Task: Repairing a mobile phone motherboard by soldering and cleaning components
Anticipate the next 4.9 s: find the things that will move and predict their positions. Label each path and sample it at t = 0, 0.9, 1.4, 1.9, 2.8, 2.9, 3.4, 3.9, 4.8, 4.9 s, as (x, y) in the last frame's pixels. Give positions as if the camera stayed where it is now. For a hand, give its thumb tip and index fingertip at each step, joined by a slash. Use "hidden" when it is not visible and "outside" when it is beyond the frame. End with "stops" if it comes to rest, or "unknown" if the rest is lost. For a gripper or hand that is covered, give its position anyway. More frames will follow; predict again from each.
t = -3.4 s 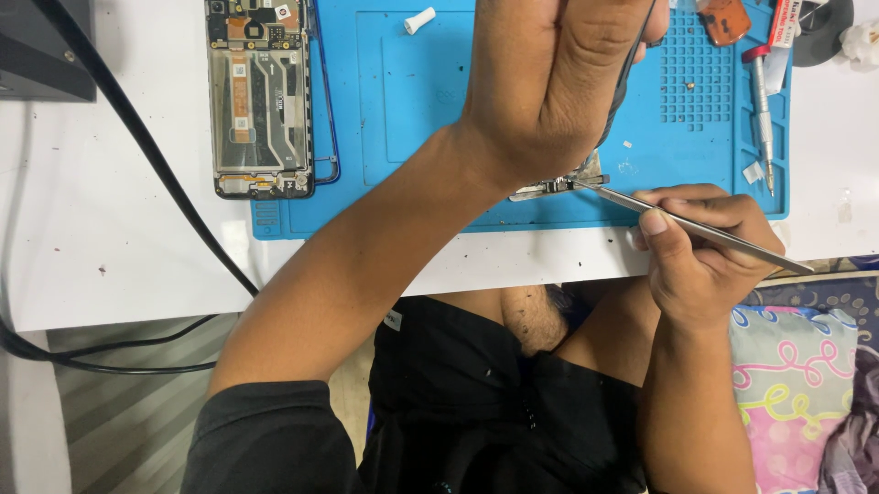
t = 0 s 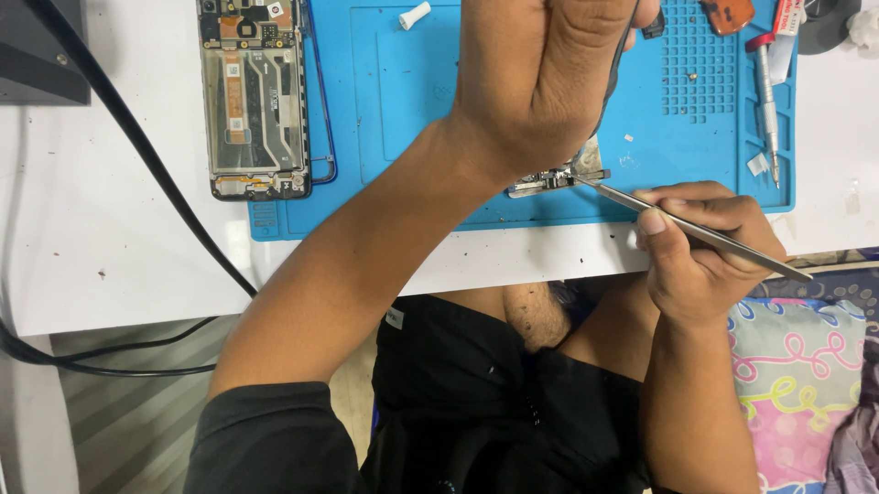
left hand: outside/(652, 23) outside/(646, 32) outside/(649, 36) outside/(652, 32) outside/(652, 33) outside/(654, 32) outside/(651, 35) outside/(655, 34) outside/(641, 46) outside/(636, 48)

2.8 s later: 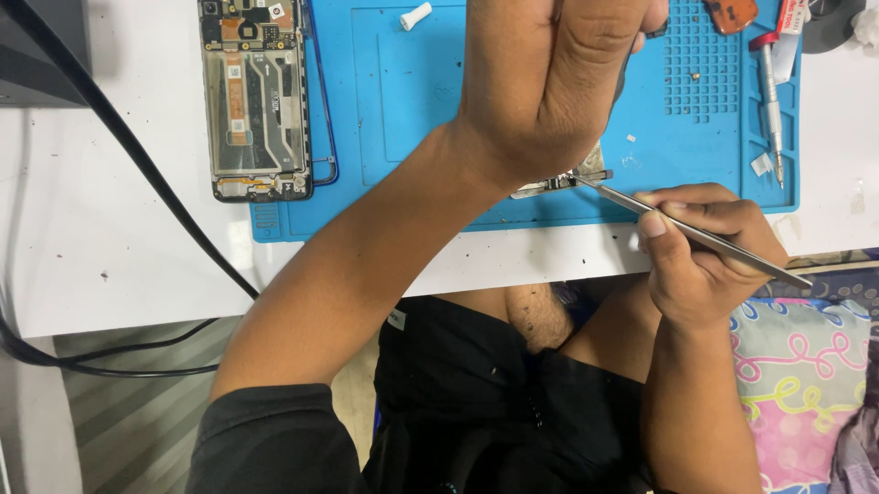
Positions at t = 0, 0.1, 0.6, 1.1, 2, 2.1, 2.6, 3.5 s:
metal tweezers: (698, 235) (698, 235) (698, 235) (699, 234) (702, 234) (702, 234) (702, 235) (716, 231)
black hot air gun handle: (621, 82) (620, 83) (621, 82) (622, 82) (619, 84) (621, 81) (618, 82) (559, 9)
left hand: outside/(655, 34) outside/(657, 33) outside/(654, 37) outside/(657, 35) outside/(644, 47) outside/(639, 49) outside/(624, 57) outside/(591, 47)

